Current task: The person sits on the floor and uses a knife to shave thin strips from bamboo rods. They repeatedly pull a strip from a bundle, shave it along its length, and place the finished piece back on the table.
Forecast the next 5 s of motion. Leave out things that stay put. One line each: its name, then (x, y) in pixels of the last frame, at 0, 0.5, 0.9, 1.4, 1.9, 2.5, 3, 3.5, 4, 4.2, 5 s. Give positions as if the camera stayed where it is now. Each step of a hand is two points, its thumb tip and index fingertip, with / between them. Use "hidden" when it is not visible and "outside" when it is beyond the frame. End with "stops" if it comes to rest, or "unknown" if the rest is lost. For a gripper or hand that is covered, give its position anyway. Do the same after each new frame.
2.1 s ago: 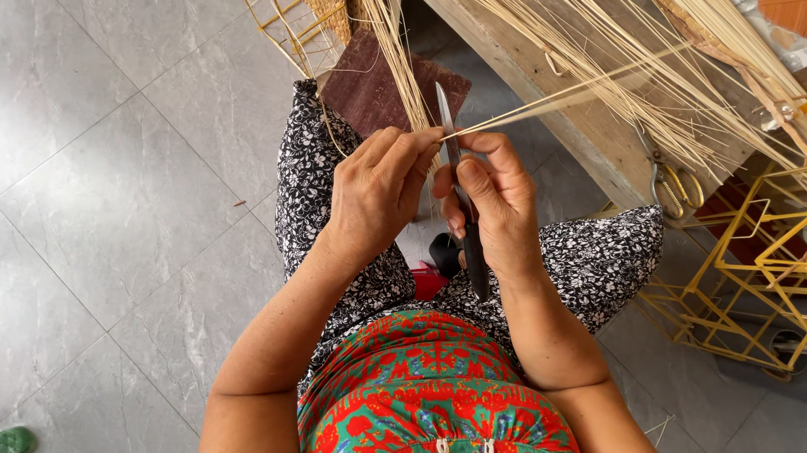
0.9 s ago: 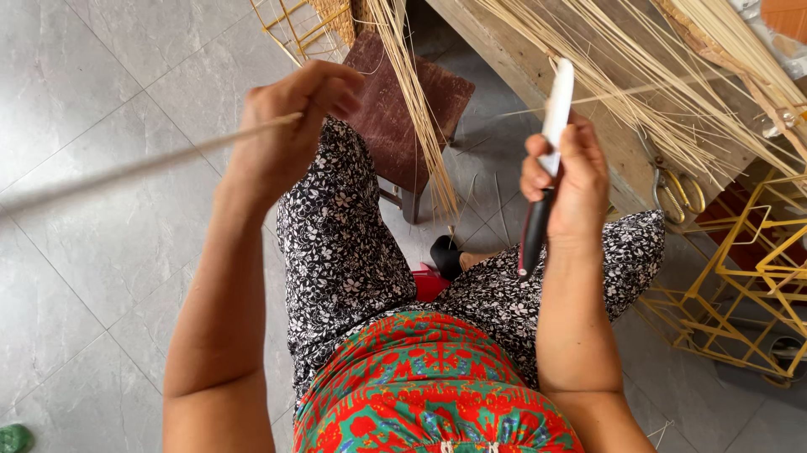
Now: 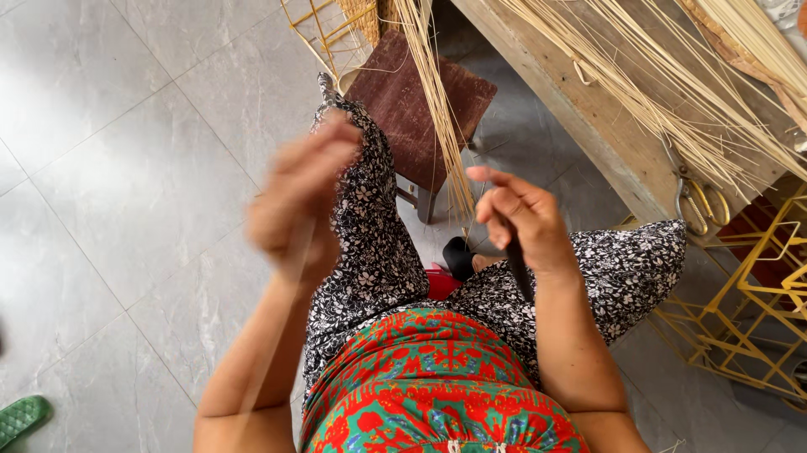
black-handled knife: (509, 239) (491, 200) (515, 179) (483, 244) (492, 270) (497, 275) (494, 273) (489, 268) (515, 249) (494, 263) (489, 270)
thin bamboo strip: (290, 277) (413, 240) (433, 214) (470, 208) (480, 237) (488, 245) (488, 244) (483, 241) (489, 252) (489, 233) (483, 240)
left hand: (337, 187)/(345, 158) (415, 224)/(424, 187) (417, 246)/(435, 245) (431, 238)/(448, 249) (448, 250)/(456, 278) (459, 260)/(470, 282) (460, 265)/(472, 282) (453, 265)/(467, 283) (455, 279)/(463, 299) (453, 261)/(463, 282) (457, 266)/(476, 276)
right hand: (501, 192)/(479, 174) (488, 165)/(458, 154) (507, 145)/(483, 129) (473, 241)/(458, 205) (485, 276)/(475, 231) (489, 280)/(480, 246) (484, 276)/(478, 252) (479, 271)/(472, 251) (507, 251)/(504, 228) (487, 269)/(480, 228) (481, 273)/(476, 252)

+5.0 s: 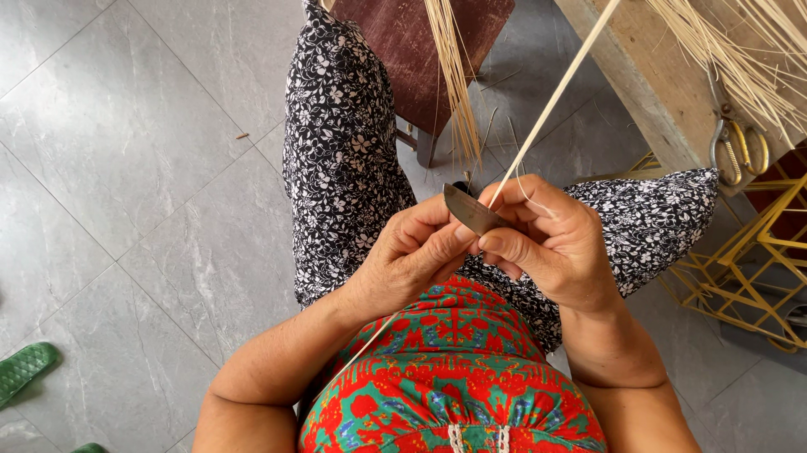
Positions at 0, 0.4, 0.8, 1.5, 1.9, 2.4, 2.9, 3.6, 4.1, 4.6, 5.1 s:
black-handled knife: (501, 230) (497, 223) (498, 219) (499, 215) (519, 200) (510, 182) (521, 168) (494, 210) (490, 204) (514, 184) (496, 208)
thin bamboo strip: (496, 196) (494, 192) (493, 186) (494, 186) (513, 180) (484, 185) (479, 174) (489, 172) (485, 173) (490, 192) (492, 172)
left hand: (465, 226)/(485, 237) (463, 227)/(476, 239) (459, 219)/(469, 236) (464, 229)/(471, 246) (466, 235)/(474, 254) (428, 245)/(431, 267) (435, 219)/(442, 234) (452, 201)/(455, 211) (452, 215)/(448, 223) (453, 230)/(456, 240) (452, 193)/(462, 213)
right hand: (492, 234)/(485, 209) (488, 225)/(481, 202) (488, 223)/(480, 189) (491, 213)/(490, 181) (512, 207)/(514, 167) (508, 182)/(504, 149) (504, 169)/(502, 128) (479, 211)/(479, 173) (477, 206)/(473, 172) (501, 186)/(497, 160) (488, 213)/(486, 166)

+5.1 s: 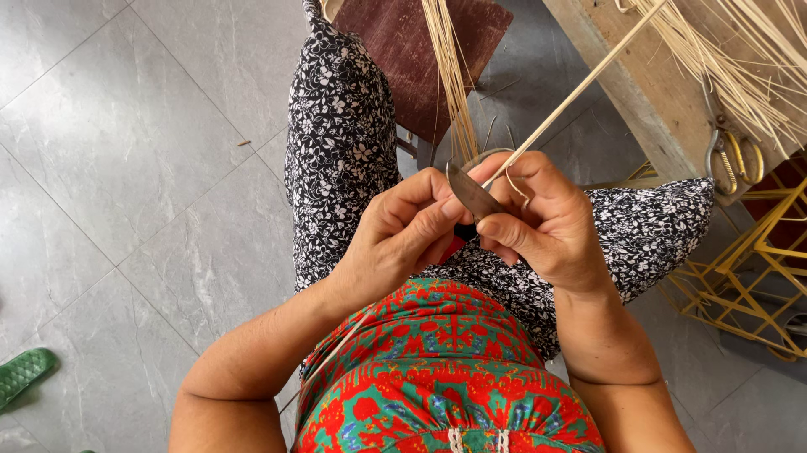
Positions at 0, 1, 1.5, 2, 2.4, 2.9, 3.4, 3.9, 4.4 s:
black-handled knife: (496, 215) (493, 217) (488, 217) (503, 205) (497, 205) (560, 165) (545, 157) (494, 194) (503, 210)
thin bamboo strip: (492, 180) (494, 184) (488, 184) (504, 180) (492, 182) (499, 203) (493, 162) (487, 155) (501, 178)
left hand: (452, 200)/(462, 220) (458, 208)/(470, 220) (455, 220)/(471, 221) (458, 222)/(469, 240) (465, 224)/(462, 241) (449, 261)/(453, 282) (438, 212)/(458, 206) (455, 181)/(467, 194) (463, 203)/(469, 234)
right hand: (487, 220)/(486, 175) (485, 221)/(482, 189) (479, 221)/(475, 193) (500, 211)/(496, 177) (483, 211)/(484, 183) (559, 163)/(553, 146) (535, 152)/(534, 116) (481, 198)/(474, 153) (491, 215)/(486, 179)

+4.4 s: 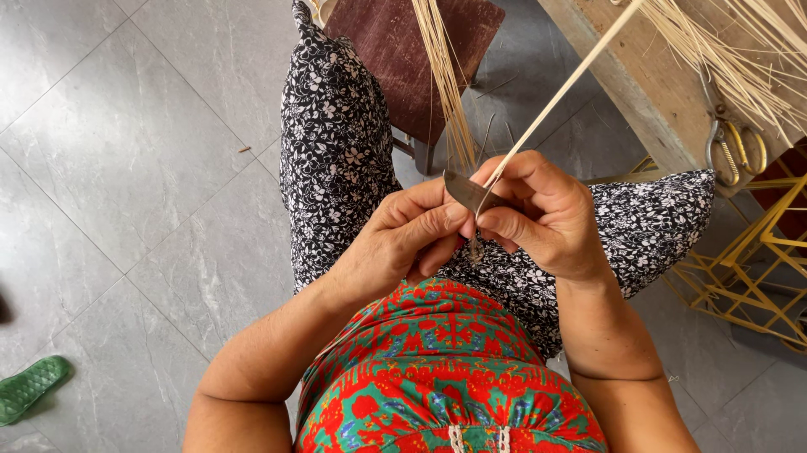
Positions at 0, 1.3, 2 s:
black-handled knife: (497, 209) (498, 203) (556, 157)
left hand: (457, 204)/(464, 234) (452, 191)/(461, 221) (457, 229)/(465, 251)
right hand: (485, 215)/(480, 179) (487, 206)/(480, 161) (546, 161)/(544, 135)

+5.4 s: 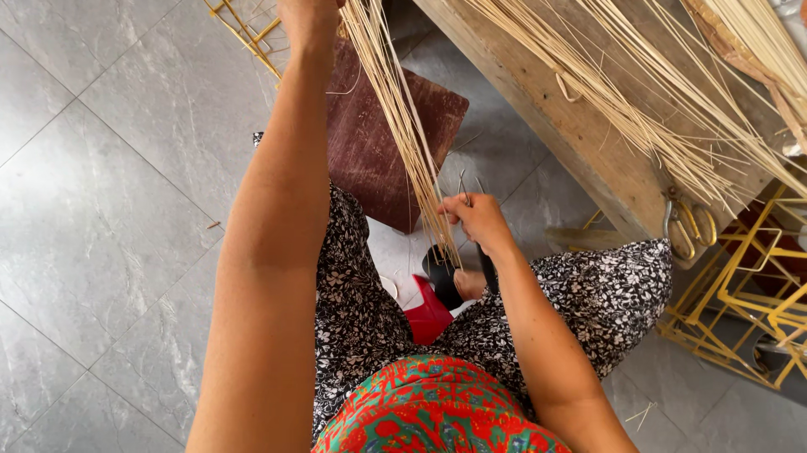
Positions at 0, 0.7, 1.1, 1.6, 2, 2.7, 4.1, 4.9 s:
black-handled knife: (479, 239) (560, 249) (591, 272) (671, 172) (666, 68) (679, 61) (704, 98) (690, 75)
right hand: (449, 202)/(443, 211) (554, 215)/(537, 214) (601, 236)/(591, 224) (656, 132)/(648, 126) (666, 59)/(668, 58) (663, 54)/(672, 50) (669, 65)/(690, 44) (668, 50)/(673, 51)

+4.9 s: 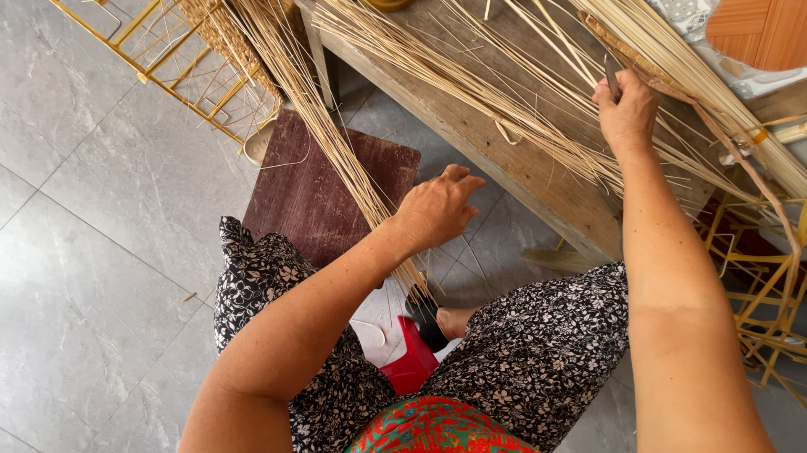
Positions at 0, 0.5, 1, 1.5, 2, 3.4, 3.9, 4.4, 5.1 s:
black-handled knife: (620, 101) (608, 96) (615, 89) (590, 88) (583, 71) (519, 208) (546, 294) (467, 328) (441, 351)
thin bamboo strip: hidden hidden (544, 47) (536, 41) (523, 29) (355, 98) (289, 215) (242, 281) (261, 344)
left hand: (471, 212)/(476, 180) (472, 213)/(477, 180) (472, 212)/(477, 179) (468, 214)/(473, 182) (464, 207)/(469, 175) (384, 98)/(414, 81) (20, 128)/(60, 126) (371, 326)/(385, 309) (386, 355)/(387, 337)
right hand: (596, 80)/(601, 81) (597, 80)/(595, 70) (591, 78)/(594, 75) (574, 73)/(578, 62) (567, 76)/(578, 67) (488, 189)/(490, 180) (506, 289)/(509, 282) (433, 319)/(428, 321) (460, 335)/(414, 316)

